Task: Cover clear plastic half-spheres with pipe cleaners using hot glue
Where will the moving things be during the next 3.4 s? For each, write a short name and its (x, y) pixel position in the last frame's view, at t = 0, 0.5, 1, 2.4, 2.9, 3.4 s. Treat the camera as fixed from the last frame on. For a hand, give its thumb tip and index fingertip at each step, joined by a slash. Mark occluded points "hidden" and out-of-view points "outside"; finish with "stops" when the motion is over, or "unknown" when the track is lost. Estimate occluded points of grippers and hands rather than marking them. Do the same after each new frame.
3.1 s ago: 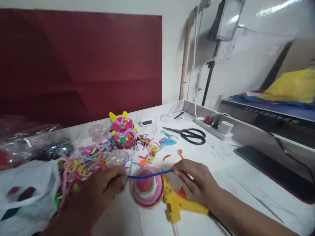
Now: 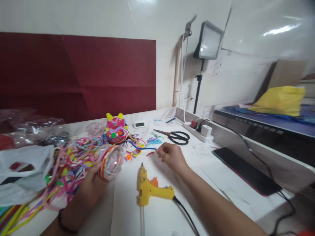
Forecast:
plastic half-sphere with striped pipe cleaner covering: (112, 163) hidden hidden (104, 162) (109, 164) (111, 166)
blue pipe cleaner: (142, 148) (138, 149) (135, 144) (141, 143) (151, 156) (151, 156)
yellow hot glue gun: (150, 190) (150, 190) (150, 190) (150, 190) (150, 190) (148, 181)
right hand: (156, 148)/(158, 153) (153, 152)/(155, 155) (150, 155)/(153, 156) (154, 152)/(160, 152) (162, 174)/(154, 167) (161, 196)/(149, 178)

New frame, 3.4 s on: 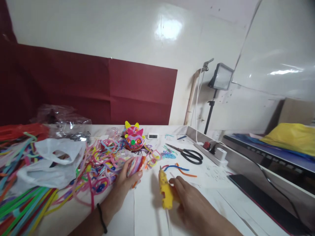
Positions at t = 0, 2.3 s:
left hand: (140, 170)/(136, 158) (146, 182)/(140, 161)

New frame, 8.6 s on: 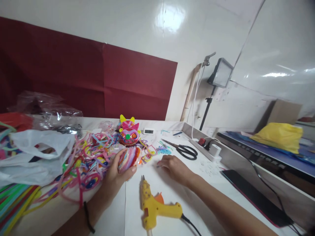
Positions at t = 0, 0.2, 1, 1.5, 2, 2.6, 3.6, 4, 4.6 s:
plastic half-sphere with striped pipe cleaner covering: (129, 159) (129, 160) (133, 162) (140, 170) (142, 174) (142, 174) (143, 175) (143, 177) (144, 178)
blue pipe cleaner: hidden hidden (166, 152) (152, 179) (153, 183) (154, 184) (154, 186) (154, 187) (153, 189)
left hand: (135, 163)/(128, 149) (136, 164)/(129, 150) (137, 169)/(132, 153) (141, 180)/(138, 158) (143, 186)/(141, 161) (143, 185)/(141, 160) (141, 187)/(142, 161) (142, 187)/(142, 161) (143, 190)/(142, 162)

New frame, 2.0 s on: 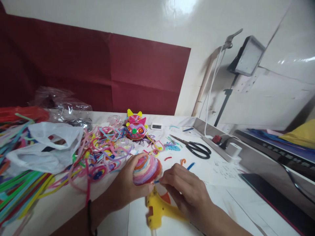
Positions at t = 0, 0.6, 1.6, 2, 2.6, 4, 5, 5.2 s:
plastic half-sphere with striped pipe cleaner covering: (147, 170) (147, 170) (148, 172) (148, 173) (149, 175) (147, 174) (147, 177) (147, 177)
left hand: (147, 183)/(146, 156) (147, 182)/(146, 156) (146, 184)/(147, 156) (147, 184)/(147, 157) (147, 186)/(148, 158) (144, 185)/(148, 159) (144, 192)/(150, 160) (143, 192)/(151, 161)
right hand: (166, 183)/(159, 186) (166, 180)/(162, 185) (166, 182)/(165, 188) (165, 183)/(165, 189) (163, 183)/(165, 192) (168, 174)/(165, 178) (169, 174)/(168, 176) (170, 174)/(169, 177)

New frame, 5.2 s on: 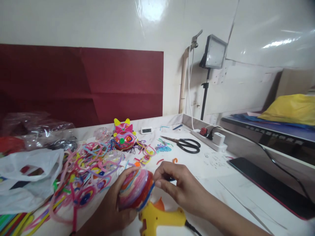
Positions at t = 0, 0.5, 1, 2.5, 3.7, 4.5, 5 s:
plastic half-sphere with striped pipe cleaner covering: (136, 189) (137, 193) (140, 200) (139, 212) (139, 205) (139, 204) (136, 202)
blue pipe cleaner: (148, 195) (150, 198) (154, 211) (157, 222) (153, 213) (156, 207) (150, 213)
left hand: (133, 208)/(138, 171) (131, 214)/(138, 174) (133, 220)/(144, 179) outside/(145, 191) outside/(142, 184) outside/(140, 186) outside/(140, 181)
right hand: (157, 182)/(156, 185) (157, 184)/(157, 186) (157, 198)/(161, 188) (160, 222)/(165, 197) (159, 209)/(164, 191) (156, 203)/(163, 194) (154, 199)/(163, 192)

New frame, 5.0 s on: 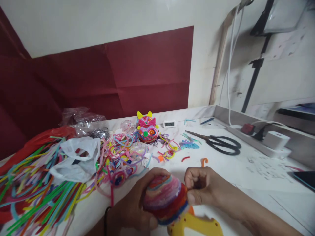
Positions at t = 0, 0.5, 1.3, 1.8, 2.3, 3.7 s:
plastic half-sphere with striped pipe cleaner covering: (165, 199) (166, 200) (167, 196) (167, 194) (165, 190) (151, 170)
blue pipe cleaner: (179, 212) (182, 213) (180, 205) (180, 204) (178, 198) (171, 161)
left hand: (162, 232)/(168, 178) (164, 228)/(164, 177) (160, 224)/(166, 175) (160, 223)/(167, 174) (160, 215)/(165, 171) (147, 168)/(147, 152)
right hand: (186, 201)/(192, 193) (187, 204)/(192, 192) (187, 195)/(191, 188) (186, 194)/(191, 186) (185, 191)/(190, 184) (192, 204)/(190, 194)

